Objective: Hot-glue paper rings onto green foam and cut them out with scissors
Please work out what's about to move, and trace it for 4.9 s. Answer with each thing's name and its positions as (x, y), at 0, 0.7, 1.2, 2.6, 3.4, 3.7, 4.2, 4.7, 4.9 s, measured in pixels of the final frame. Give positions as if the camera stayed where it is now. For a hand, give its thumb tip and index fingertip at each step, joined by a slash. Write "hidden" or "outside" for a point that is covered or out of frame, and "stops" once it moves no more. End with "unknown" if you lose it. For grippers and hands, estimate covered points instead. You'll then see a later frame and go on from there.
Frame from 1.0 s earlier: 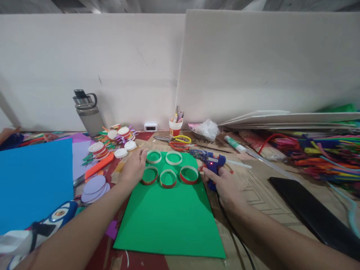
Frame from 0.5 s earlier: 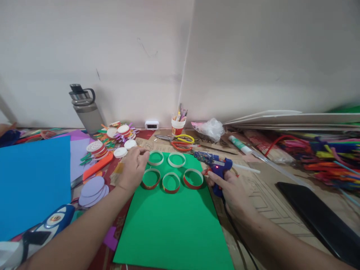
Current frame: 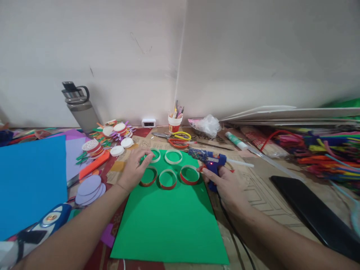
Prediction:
blue hot glue gun: (210, 161) (211, 162) (210, 161) (212, 157) (208, 164) (207, 167) (202, 171) (194, 177) (193, 177)
green foam sheet: (169, 208) (169, 208) (169, 208) (185, 211) stops
red and white paper ring: (168, 179) (168, 179) (168, 179) (178, 180) stops
left hand: (152, 154)/(154, 158) (169, 185)/(168, 164) (145, 148)/(148, 148) (179, 191)/(176, 167) (182, 190)/(179, 171) stops
right hand: (202, 167)/(206, 174) (202, 168)/(205, 172) (201, 167)/(203, 170) (205, 167)/(203, 161) (206, 173)/(208, 175) (207, 176)/(209, 179) (206, 181)/(205, 178) (200, 184)/(193, 177) (199, 183)/(193, 177)

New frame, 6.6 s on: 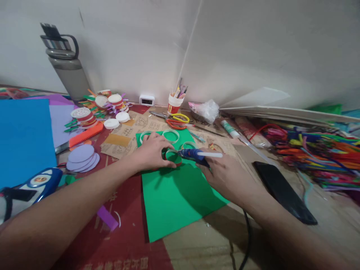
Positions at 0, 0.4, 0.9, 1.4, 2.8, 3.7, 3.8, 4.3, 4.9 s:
right hand: (198, 160)/(194, 162) (195, 159)/(191, 161) (190, 161)/(187, 157) (190, 160)/(188, 157) (188, 161)/(184, 158) (197, 160)/(192, 157) (198, 160)/(193, 157) (195, 159)/(190, 154) (196, 159)/(192, 153)

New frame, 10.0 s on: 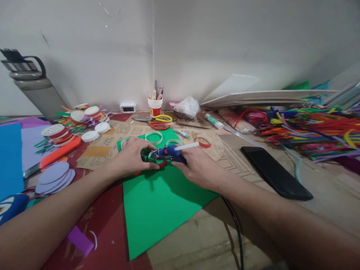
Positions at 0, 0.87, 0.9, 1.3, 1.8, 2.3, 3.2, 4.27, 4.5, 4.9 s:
blue hot glue gun: (168, 153) (168, 153) (168, 153) (169, 152) (171, 150) (173, 150) (178, 147) (179, 146) (179, 146) (188, 140)
right hand: (173, 161)/(173, 159) (173, 161)/(173, 160) (173, 161)/(174, 159) (173, 160)/(174, 159) (175, 158)/(176, 157) (176, 157)/(177, 156) (179, 155)/(177, 150) (179, 154)/(177, 149) (180, 154)/(179, 150) (185, 152)/(185, 149)

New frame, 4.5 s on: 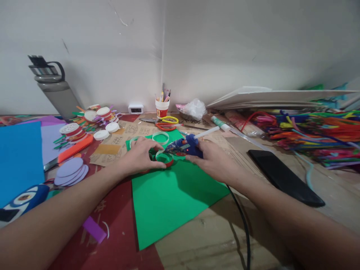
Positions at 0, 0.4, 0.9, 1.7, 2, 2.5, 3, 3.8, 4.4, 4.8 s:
blue hot glue gun: (186, 146) (195, 141) (191, 144) (191, 144) (192, 144) (189, 147) (191, 146) (186, 149) stops
right hand: (187, 154)/(186, 150) (192, 152)/(192, 149) (186, 153)/(187, 156) (186, 152)/(185, 151) (187, 152)/(185, 152) (186, 155)/(183, 147) (187, 155)/(184, 146) (186, 158)/(186, 155) (185, 159)/(187, 158) (184, 158)/(186, 158)

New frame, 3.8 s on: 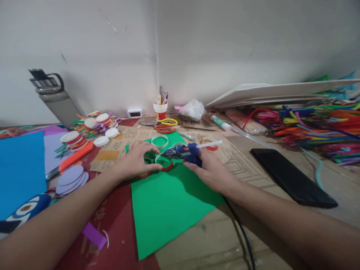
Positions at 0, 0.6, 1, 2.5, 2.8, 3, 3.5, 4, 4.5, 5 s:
right hand: (185, 161)/(185, 158) (184, 162)/(186, 161) (183, 162)/(186, 161) (184, 163)/(185, 162) (184, 164)/(186, 164) (183, 163)/(184, 162) (184, 163)/(188, 165) stops

